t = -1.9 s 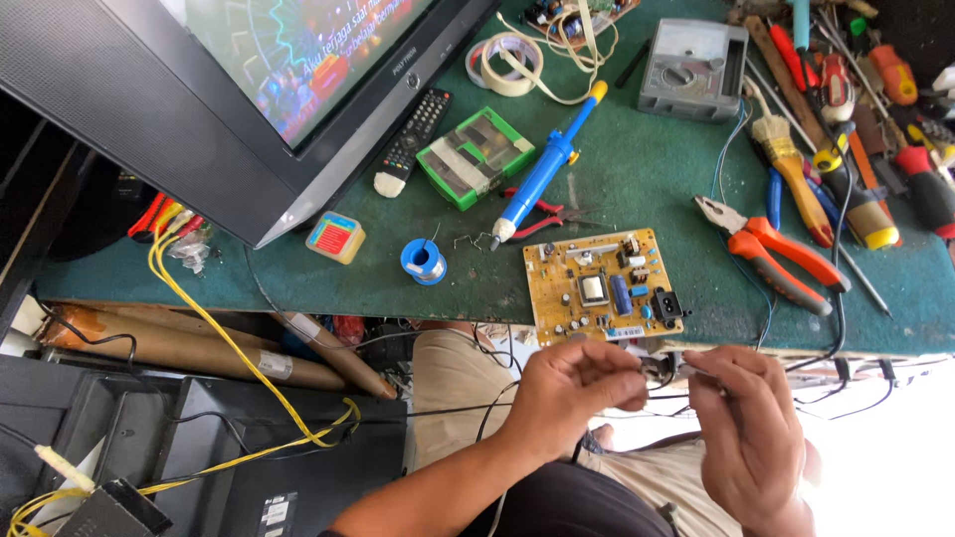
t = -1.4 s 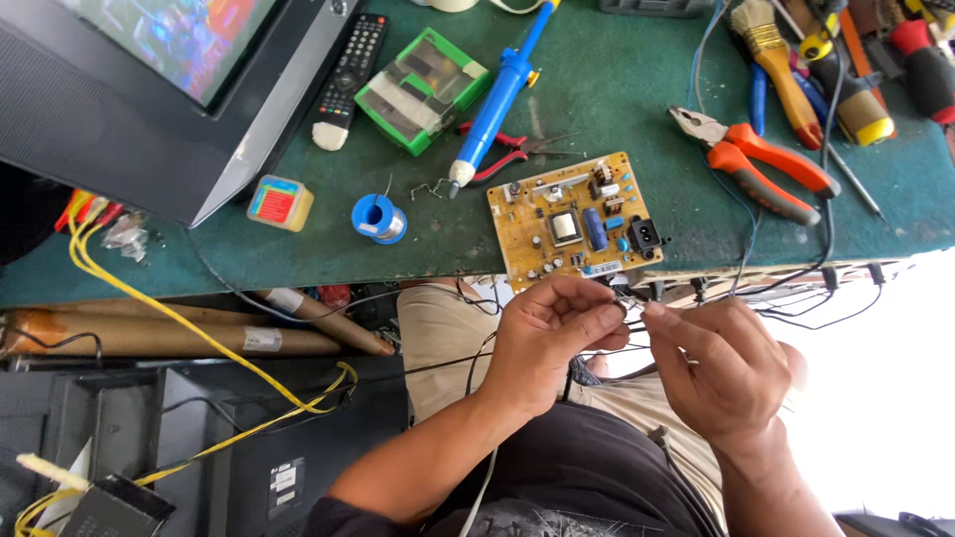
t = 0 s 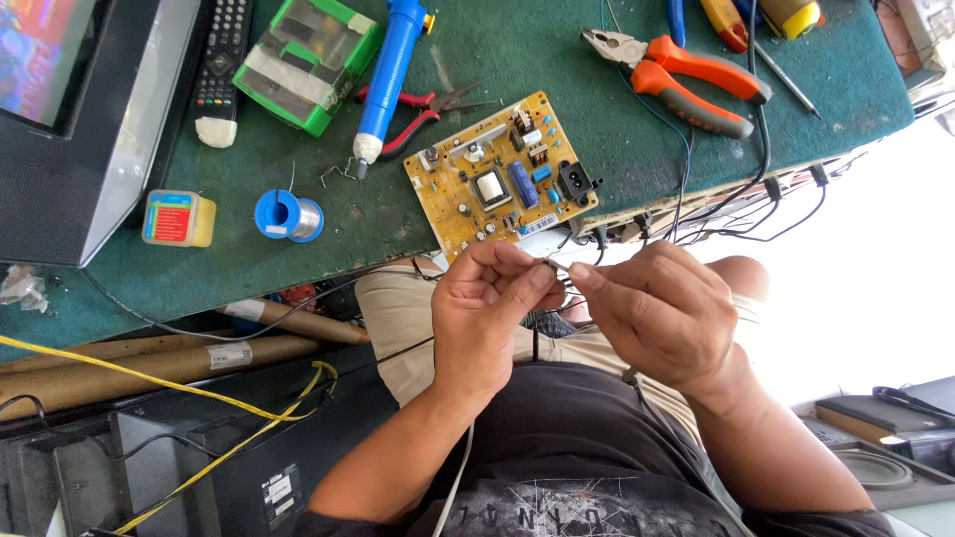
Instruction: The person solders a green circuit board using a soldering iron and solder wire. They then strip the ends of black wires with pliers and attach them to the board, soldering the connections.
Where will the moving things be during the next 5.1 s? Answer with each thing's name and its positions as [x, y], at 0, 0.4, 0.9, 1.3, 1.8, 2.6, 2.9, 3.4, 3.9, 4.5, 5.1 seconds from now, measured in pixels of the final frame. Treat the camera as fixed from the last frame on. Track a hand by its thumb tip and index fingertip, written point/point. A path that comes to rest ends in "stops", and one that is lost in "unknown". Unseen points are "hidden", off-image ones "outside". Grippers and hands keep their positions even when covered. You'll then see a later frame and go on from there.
small electronic component with wire leads: [548, 264] [551, 262] [554, 253] [558, 255] [556, 256] [498, 282] [486, 303] [533, 297] [525, 301] [529, 312] [524, 241]
left hand: [544, 272]/[527, 262] [540, 265]/[527, 255] [540, 263]/[534, 252] [544, 265]/[535, 245] [547, 266]/[540, 247] [489, 296]/[498, 274] [475, 310]/[474, 297] [523, 301]/[525, 292] [516, 301]/[516, 291] [526, 311]/[516, 292] [476, 276]/[442, 236]
right hand: [587, 271]/[579, 280] [591, 262]/[583, 274] [607, 237]/[608, 257] [599, 248]/[605, 272] [610, 237]/[615, 254] [696, 99]/[698, 86] [659, 113]/[655, 114] [539, 297]/[541, 291] [532, 314]/[538, 306] [521, 326]/[525, 307] [521, 256]/[526, 235]

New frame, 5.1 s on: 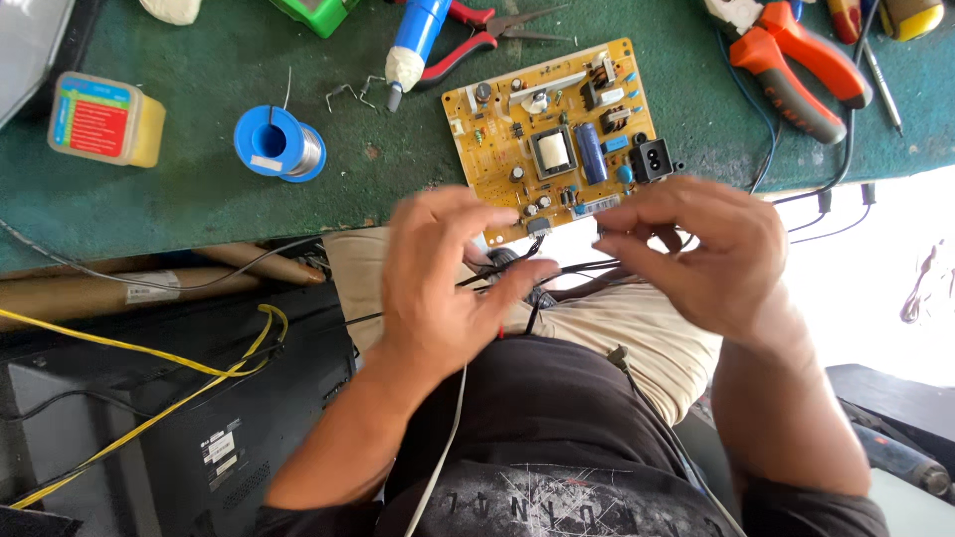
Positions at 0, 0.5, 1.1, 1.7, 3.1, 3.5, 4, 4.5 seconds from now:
green and yellow circuit board: [558, 143] [549, 141] [550, 140] [546, 143] [550, 140] [549, 135] [562, 134] [605, 76]
small electronic component with wire leads: [597, 231] [549, 201] [549, 196] [547, 200] [545, 195] hidden hidden hidden
left hand: [550, 271]/[507, 214] [533, 237]/[503, 205] [534, 239]/[501, 206] [536, 245]/[500, 212] [525, 230]/[503, 208] [553, 252]/[526, 195] [553, 223]/[554, 187] [571, 131]/[582, 63]
right hand: [589, 248]/[602, 224] [555, 203]/[552, 187] [555, 204]/[544, 185] [558, 204]/[547, 192] [552, 201]/[546, 187] [634, 184]/[650, 147] [655, 192]/[688, 151] [709, 69]/[740, 37]

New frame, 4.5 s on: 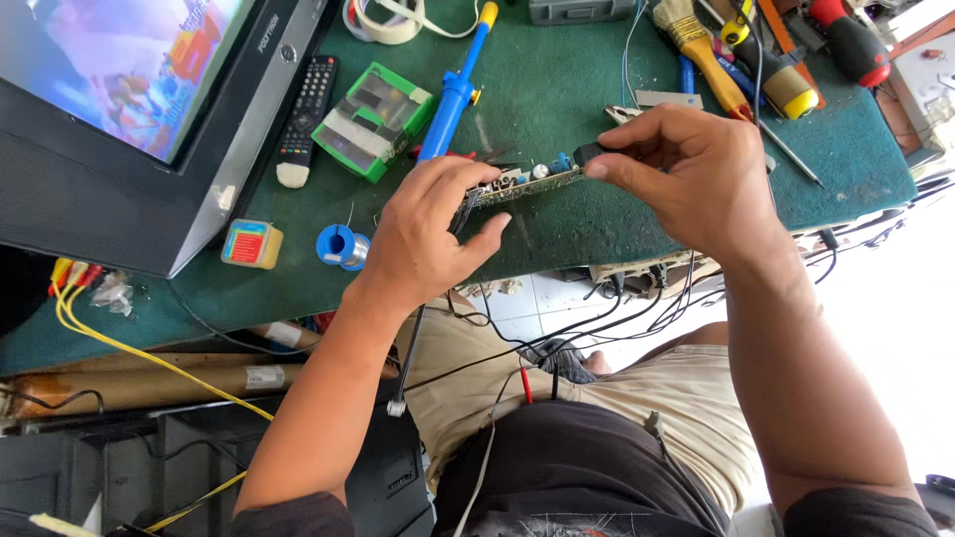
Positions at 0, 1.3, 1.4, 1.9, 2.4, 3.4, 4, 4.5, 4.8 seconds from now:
green and yellow circuit board: [530, 180] [530, 236] [526, 233] [522, 233] [531, 204] stops
left hand: [502, 214]/[497, 175] [513, 320]/[495, 295] [515, 320]/[499, 301] [459, 303]/[470, 295] [470, 275]/[471, 265] [518, 286]/[498, 282] [432, 295]/[446, 280] [382, 233]/[382, 217] [395, 233]/[395, 217]
right hand: [589, 167]/[607, 146] [612, 291]/[642, 265] [611, 293]/[638, 270] [628, 296]/[649, 274] [649, 219]/[662, 197] [472, 147]/[480, 142] [495, 107]/[491, 97] outside outside

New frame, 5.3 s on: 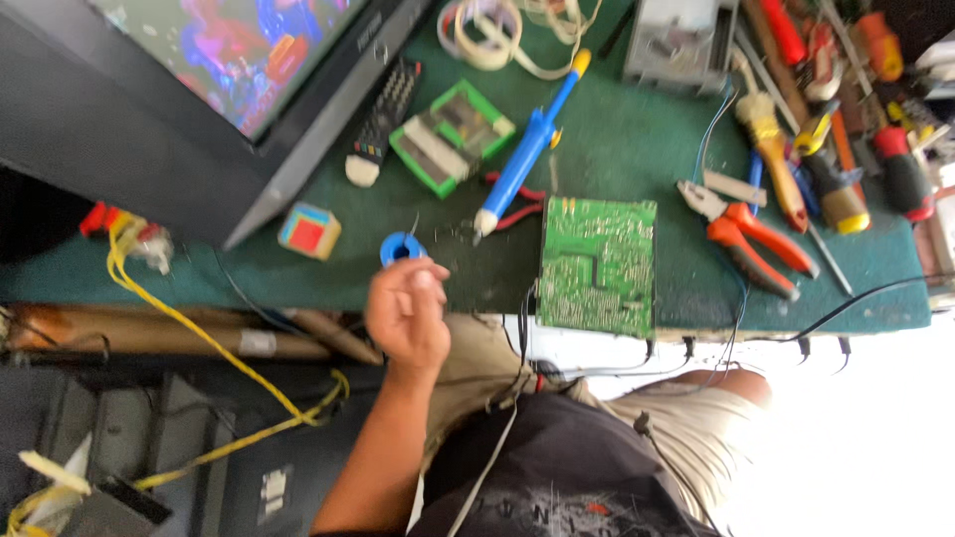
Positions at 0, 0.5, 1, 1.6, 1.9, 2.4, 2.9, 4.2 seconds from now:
blue spool of solder wire: [401, 251] [399, 254] [564, 391] [572, 357] [577, 368] [590, 365] [547, 339] [521, 281]
soldering iron with light blue handle: [871, 111] [930, 375] [660, 360] [681, 323] [667, 318] [668, 353] [705, 333] [727, 333]
left hand: [422, 271]/[429, 259] [417, 261]/[384, 237] [592, 410]/[587, 372] [580, 378]/[580, 328] [570, 372]/[589, 327] [596, 390]/[593, 334] [567, 361]/[539, 318] [536, 293]/[515, 261]

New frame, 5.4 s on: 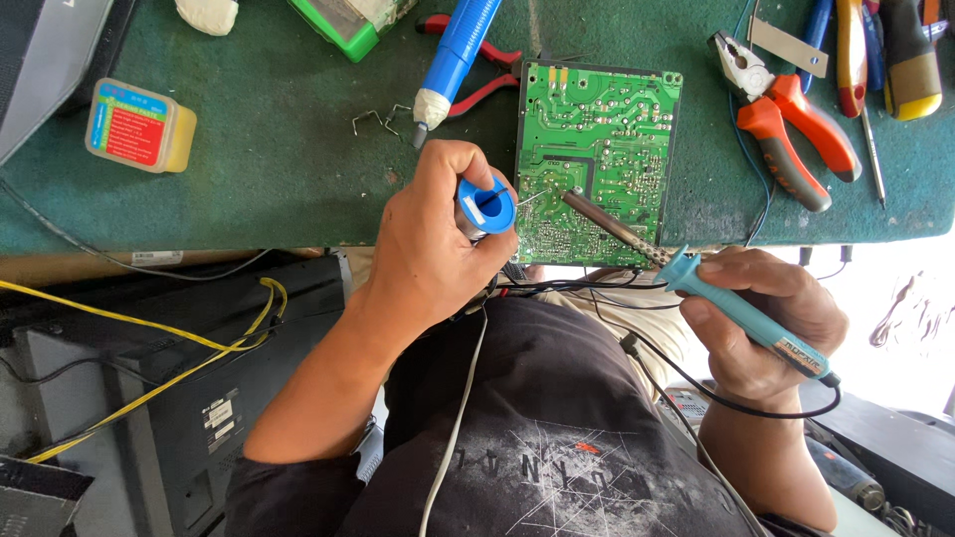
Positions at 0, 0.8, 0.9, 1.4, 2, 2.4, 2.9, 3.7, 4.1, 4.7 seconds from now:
blue spool of solder wire: [483, 206] [490, 206] [491, 206] [486, 203] [447, 212] [450, 218] [517, 321] [462, 251] [458, 229] [466, 229]
soldering iron with light blue handle: [680, 270] [672, 269] [673, 269] [672, 268] [743, 254] [753, 255] [773, 277] [742, 287] [689, 288] [681, 280]
left hand: [500, 229]/[476, 185] [504, 229]/[486, 183] [505, 230]/[487, 184] [502, 223]/[482, 182] [488, 217]/[449, 195] [496, 231]/[459, 208] [568, 341]/[533, 302] [520, 255]/[480, 213] [505, 228]/[462, 191] [510, 227]/[469, 193]
right hand: [695, 300]/[718, 279] [690, 298]/[713, 276] [689, 298]/[713, 276] [688, 298]/[709, 275] [773, 296]/[787, 269] [785, 289]/[796, 264] [772, 340]/[765, 306] [762, 346]/[782, 290] [716, 309]/[725, 288] [705, 298]/[712, 279]

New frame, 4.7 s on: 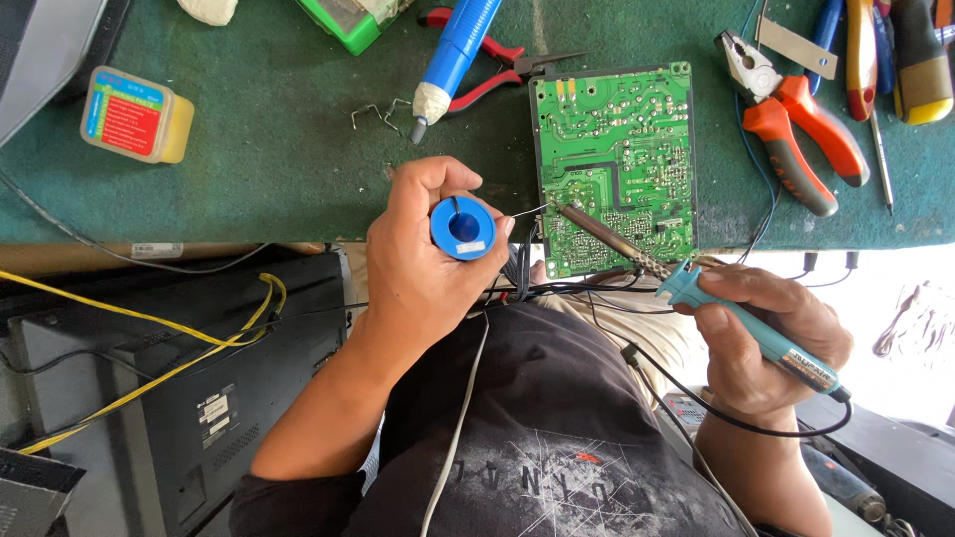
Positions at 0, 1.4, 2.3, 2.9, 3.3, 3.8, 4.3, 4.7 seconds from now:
blue spool of solder wire: [463, 227] [471, 222] [467, 221] [459, 226] [390, 206] [269, 144] [306, 152] [306, 152]
soldering iron with light blue handle: [680, 283] [681, 278] [678, 273] [726, 283] [898, 242] outside [951, 210] [918, 237]
left hand: [507, 227]/[465, 190] [515, 220]/[476, 185] [514, 215]/[473, 181] [506, 217]/[464, 185] [441, 184]/[383, 166] [321, 132]/[252, 102] [599, 198]/[606, 163] [799, 53]/outside
right hand: [705, 302]/[713, 283] [711, 301]/[716, 279] [710, 298]/[713, 274] [770, 312]/[771, 289] [942, 293]/[938, 261] outside outside [949, 275]/[948, 248]

